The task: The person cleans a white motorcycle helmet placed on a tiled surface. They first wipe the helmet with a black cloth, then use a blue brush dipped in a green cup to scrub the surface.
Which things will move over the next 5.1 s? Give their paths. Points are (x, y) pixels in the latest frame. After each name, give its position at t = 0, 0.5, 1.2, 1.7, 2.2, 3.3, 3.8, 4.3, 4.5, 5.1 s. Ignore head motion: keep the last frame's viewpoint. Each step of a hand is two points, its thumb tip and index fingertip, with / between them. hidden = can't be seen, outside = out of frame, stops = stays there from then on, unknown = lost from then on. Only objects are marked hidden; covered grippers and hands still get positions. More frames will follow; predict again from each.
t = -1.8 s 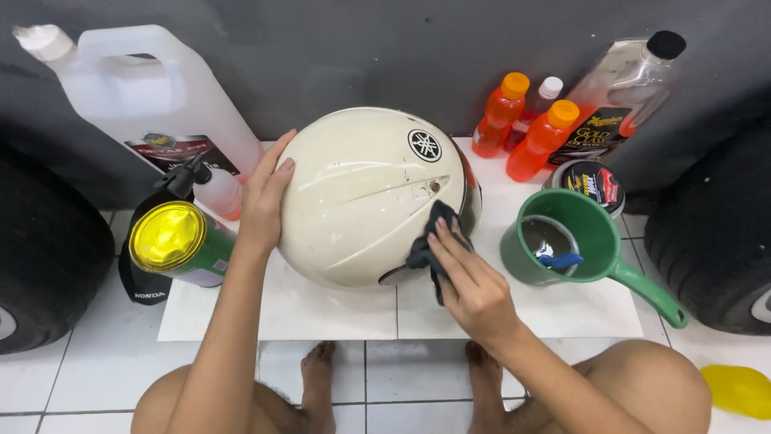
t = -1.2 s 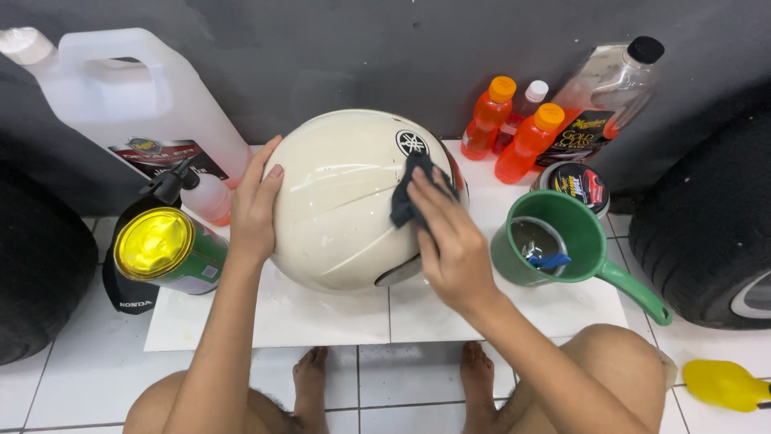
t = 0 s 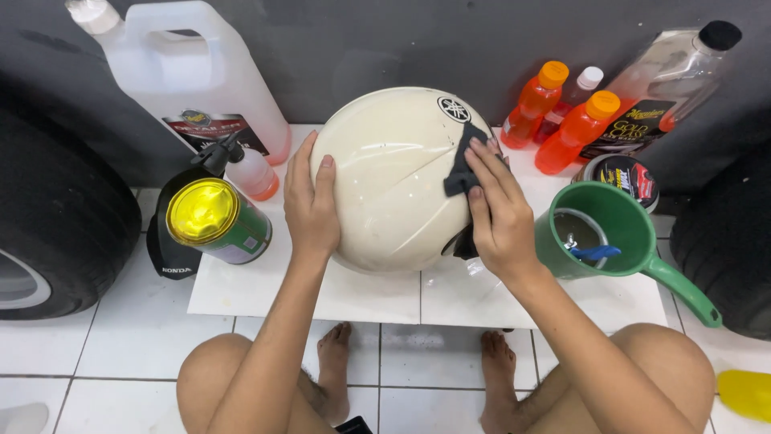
black cloth: (467, 169) (438, 197) (469, 180) (451, 202) (459, 211) (453, 202) (461, 197) (444, 212) (457, 200) (460, 208)
left hand: (324, 157)/(311, 134) (324, 156)/(312, 133) (283, 151)/(319, 136) (405, 193)/(374, 130) (383, 192)/(376, 137) (318, 117)/(330, 108) (333, 178)/(308, 142) (352, 158)/(328, 105) (352, 156)/(328, 110) (422, 207)/(396, 136)
right hand: (477, 185)/(466, 153) (432, 225)/(421, 198) (474, 192)/(467, 161) (451, 224)/(438, 202) (458, 226)/(447, 209) (456, 214)/(451, 183) (465, 205)/(458, 176) (450, 229)/(440, 202) (466, 207)/(459, 178) (462, 224)/(450, 203)

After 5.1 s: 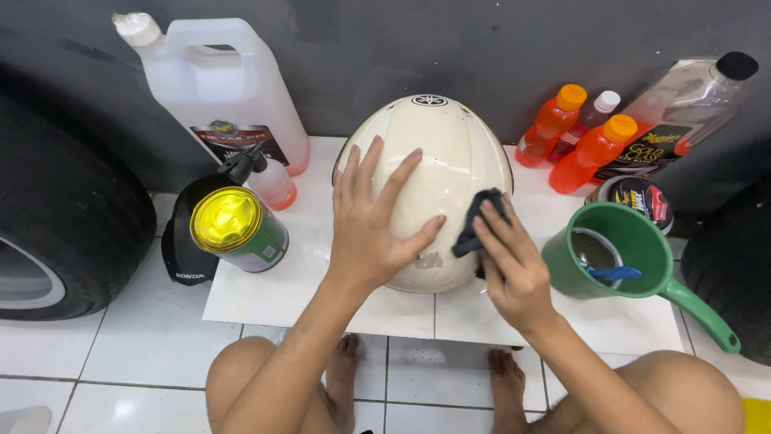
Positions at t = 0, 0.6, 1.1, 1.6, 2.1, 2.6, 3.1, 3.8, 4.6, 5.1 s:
black cloth: (479, 224) (489, 204) (491, 222) (480, 217) (472, 209) (480, 202) (451, 203) (411, 197) (469, 253) (471, 255)
left hand: (443, 222)/(419, 154) (397, 211)/(411, 186) (513, 298)/(523, 287) (487, 284)/(484, 250) (434, 251)/(507, 227) (474, 246)/(504, 215) (440, 236)/(463, 194) (396, 205)/(404, 158) (471, 285)/(497, 276) (479, 279)/(487, 273)
right hand: (481, 240)/(470, 220) (501, 213)/(491, 185) (528, 246)/(489, 191) (516, 234)/(486, 215) (551, 177)/(526, 155) (534, 180)/(514, 156) (531, 180)/(510, 155) (545, 184)/(509, 156) (551, 185)/(507, 161) (551, 187)/(502, 164)

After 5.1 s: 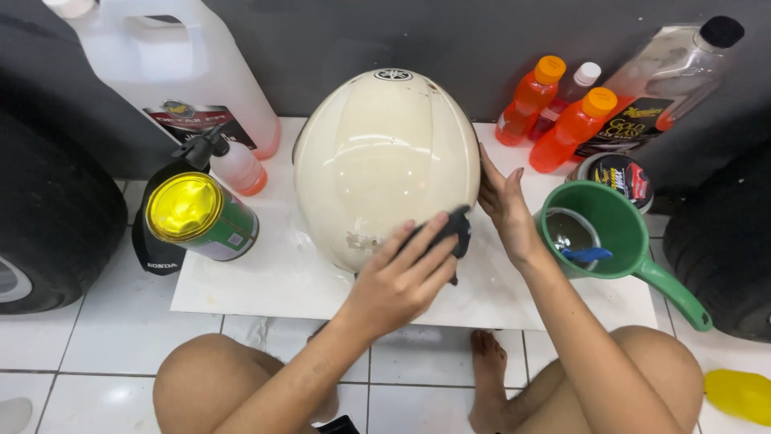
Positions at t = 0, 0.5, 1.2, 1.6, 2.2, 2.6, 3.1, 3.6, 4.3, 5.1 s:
white motorcycle helmet: (388, 171) (386, 169) (390, 175) (401, 189) (412, 185) (411, 182) (406, 181) (404, 185) (410, 180) (411, 171)
black cloth: (441, 239) (434, 218) (325, 164) (354, 212) (410, 213) (448, 231) (428, 214) (456, 226) (468, 214) (481, 180)
left hand: (448, 264)/(457, 258) (436, 254)/(442, 229) (307, 134)/(310, 118) (322, 192)/(309, 155) (414, 257)/(432, 200) (434, 284)/(470, 232) (412, 259)/(444, 199) (302, 147)/(311, 106) (311, 133)/(325, 108) (314, 139)/(324, 115)
right hand: (523, 166)/(477, 143) (514, 173)/(475, 142) (527, 210)/(482, 166) (539, 177)/(478, 143) (540, 146)/(486, 135) (534, 151)/(495, 143) (518, 217)/(513, 167) (484, 255)/(484, 240) (449, 247)/(465, 199) (471, 211)/(469, 160)

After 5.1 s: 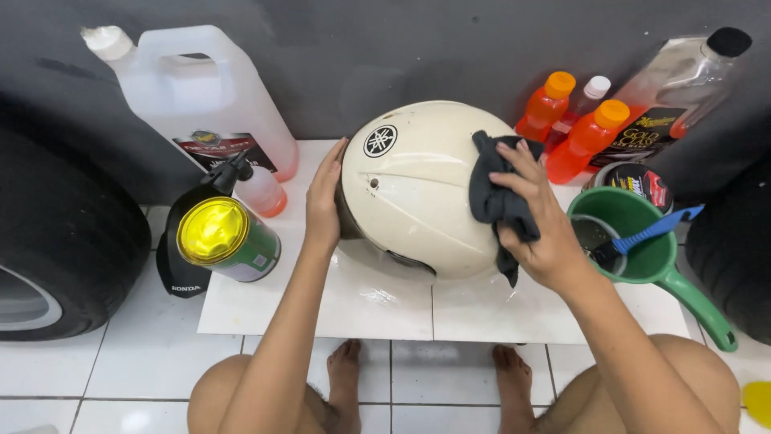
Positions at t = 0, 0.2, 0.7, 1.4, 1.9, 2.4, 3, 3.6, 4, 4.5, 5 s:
white motorcycle helmet: (431, 189) (428, 186) (429, 183) (429, 184) (429, 182) (429, 173) (430, 171) stops
black cloth: (501, 195) (505, 180) (504, 201) (498, 193) (518, 232) (487, 242) (476, 253) (493, 242) stops
left hand: (335, 162)/(342, 138) (333, 189)/(330, 165) (331, 177)/(331, 156) (334, 179)/(330, 157) (331, 175)/(329, 155) (334, 175)/(329, 155) (337, 174)/(331, 156) stops
right hand: (494, 227)/(488, 177) (503, 201)/(494, 155) (499, 215)/(498, 164) (487, 209)/(485, 154) (508, 253)/(525, 196) (482, 262)/(494, 211) (467, 270)/(472, 228) (491, 248)/(487, 234) (492, 254)/(480, 232) (493, 254)/(476, 232) (486, 257)/(484, 225)

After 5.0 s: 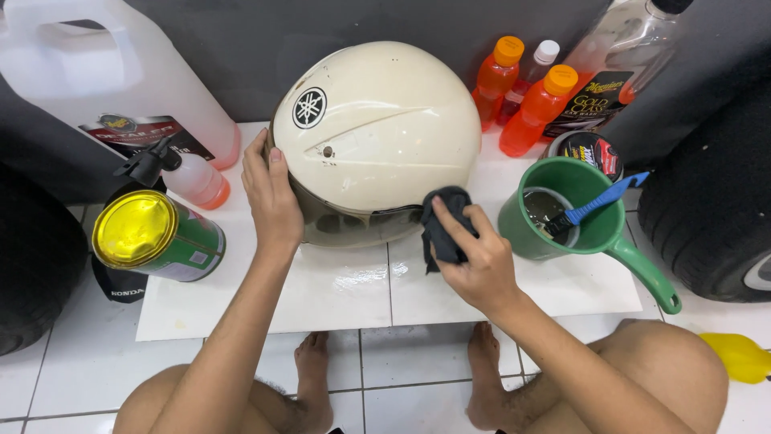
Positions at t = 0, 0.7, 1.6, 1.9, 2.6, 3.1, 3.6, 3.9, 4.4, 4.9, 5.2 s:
white motorcycle helmet: (375, 142) (379, 139) (380, 146) (377, 145) (362, 168) (365, 170) (378, 165) (380, 164) (378, 166) (380, 163) (384, 160)
black cloth: (446, 224) (450, 211) (430, 201) (422, 214) (448, 194) (425, 219) (443, 197) (447, 194) (440, 196) (468, 182) (470, 180)
left hand: (271, 153)/(265, 133) (289, 182)/(273, 160) (272, 156)/(278, 134) (251, 113)/(260, 106) (274, 209)/(270, 191) (233, 165)/(252, 144) (295, 193)/(283, 172) (268, 174)/(284, 160) (279, 176)/(274, 154) (301, 208)/(296, 183) (257, 120)/(290, 114)
right hand: (440, 236)/(434, 204) (442, 217)/(449, 180) (420, 205)/(421, 165) (416, 219)/(424, 177) (439, 192)/(440, 151) (416, 218)/(414, 181) (430, 202)/(431, 163) (434, 201)/(435, 166) (426, 204)/(428, 171) (453, 188)/(459, 156) (454, 188)/(459, 157)

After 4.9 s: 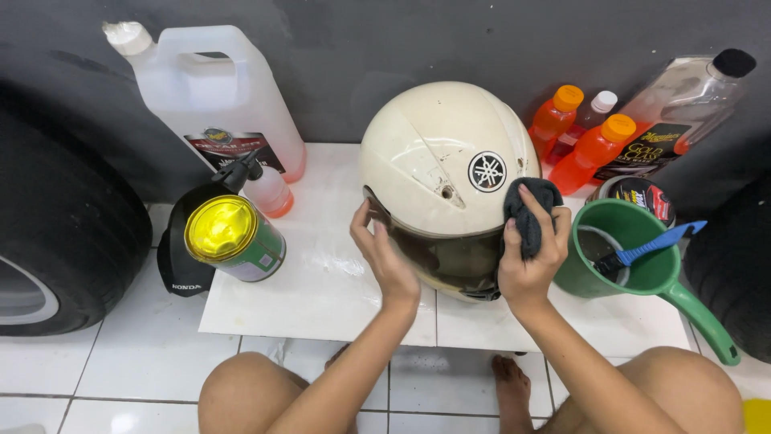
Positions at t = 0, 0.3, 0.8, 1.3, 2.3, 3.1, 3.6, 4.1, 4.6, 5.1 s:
white motorcycle helmet: (448, 189) (450, 186) (442, 184) (432, 183) (430, 174) (436, 168) (426, 167) (425, 178) (434, 185) (435, 187)
black cloth: (530, 213) (532, 212) (524, 219) (504, 231) (524, 206) (490, 225) (490, 221) (503, 228) (514, 225) (481, 251)
left hand: (374, 222)/(367, 199) (339, 141)/(364, 139) (348, 135)/(365, 121) (376, 156)/(360, 105) (359, 148)/(337, 135) (371, 153)/(348, 124) (342, 112)/(350, 105) (351, 125)/(351, 122) (361, 148)/(360, 129) (356, 147)/(360, 129)
right hand: (515, 218)/(523, 189) (517, 218)/(523, 190) (508, 228)/(512, 197) (490, 235)/(494, 199) (516, 205)/(521, 171) (475, 231)/(487, 191) (477, 229)/(489, 184) (496, 235)/(499, 192) (505, 222)/(514, 184) (468, 255)/(471, 216)

